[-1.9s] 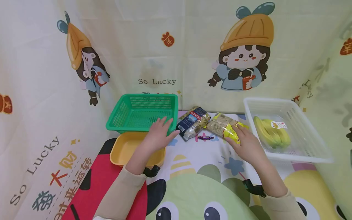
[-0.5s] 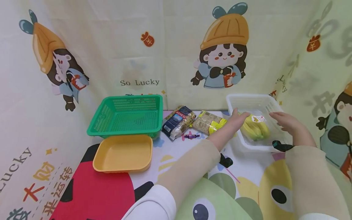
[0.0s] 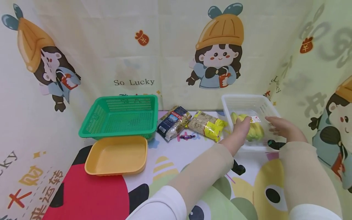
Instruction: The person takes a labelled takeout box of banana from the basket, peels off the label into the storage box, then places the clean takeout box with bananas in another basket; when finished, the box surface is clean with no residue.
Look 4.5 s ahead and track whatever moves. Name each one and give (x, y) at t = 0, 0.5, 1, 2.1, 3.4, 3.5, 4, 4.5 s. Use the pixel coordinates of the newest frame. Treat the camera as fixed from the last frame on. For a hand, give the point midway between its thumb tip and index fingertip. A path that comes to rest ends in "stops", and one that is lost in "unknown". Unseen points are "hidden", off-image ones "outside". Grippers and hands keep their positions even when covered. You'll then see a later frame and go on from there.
clear plastic box of bananas: (249, 126) (249, 125) (251, 112) (207, 114) (184, 134) (185, 136) (185, 138) (183, 131)
white banana sticker label: (254, 119) (254, 118) (257, 103) (209, 107) (184, 128) (185, 129) (187, 131) (185, 127)
left hand: (246, 119) (249, 120) (250, 110) (196, 112) (165, 126) (165, 126) (163, 122) (156, 120)
right hand: (269, 118) (269, 118) (274, 103) (228, 110) (203, 111) (202, 113) (204, 117) (210, 120)

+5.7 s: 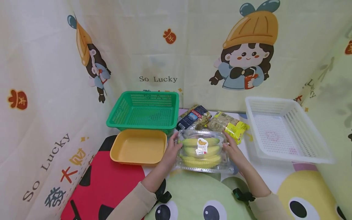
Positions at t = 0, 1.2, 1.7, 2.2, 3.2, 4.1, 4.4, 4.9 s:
right hand: (224, 137) (224, 134) (205, 150) (203, 156) (203, 153) (201, 145) (201, 144) (201, 148)

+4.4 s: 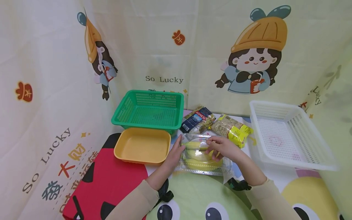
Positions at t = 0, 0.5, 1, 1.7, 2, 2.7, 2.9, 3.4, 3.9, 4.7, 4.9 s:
left hand: (183, 140) (182, 140) (183, 139) (183, 140) (183, 140) (182, 139) (183, 139) (177, 138) (118, 126) (122, 135) (123, 135)

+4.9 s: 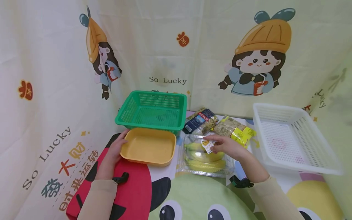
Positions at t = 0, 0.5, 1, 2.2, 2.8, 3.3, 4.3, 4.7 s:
white banana sticker label: (208, 146) (208, 144) (192, 133) (147, 142) (145, 145) (146, 147) stops
right hand: (207, 145) (207, 143) (191, 133) (145, 142) (143, 146) (144, 148) (148, 149) (149, 148)

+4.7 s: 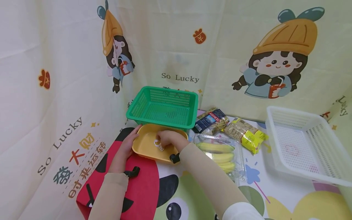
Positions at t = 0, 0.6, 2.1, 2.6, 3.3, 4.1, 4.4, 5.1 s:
left hand: (139, 129) (139, 130) (136, 129) (133, 128) (169, 133) (196, 140) stops
right hand: (159, 144) (161, 143) (242, 146) (242, 150) (241, 150) stops

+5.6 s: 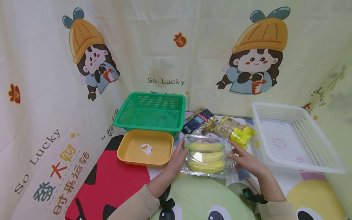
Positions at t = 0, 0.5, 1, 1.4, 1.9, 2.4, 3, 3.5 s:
clear plastic box of bananas: (206, 156) (204, 145) (193, 129) (182, 120) (167, 112) (160, 110) (157, 111) hidden
left hand: (185, 142) (181, 131) (169, 117) (158, 106) (144, 102) (136, 100) (133, 102) unknown
right hand: (229, 149) (228, 138) (216, 119) (205, 109) (189, 102) (179, 103) (172, 105) unknown

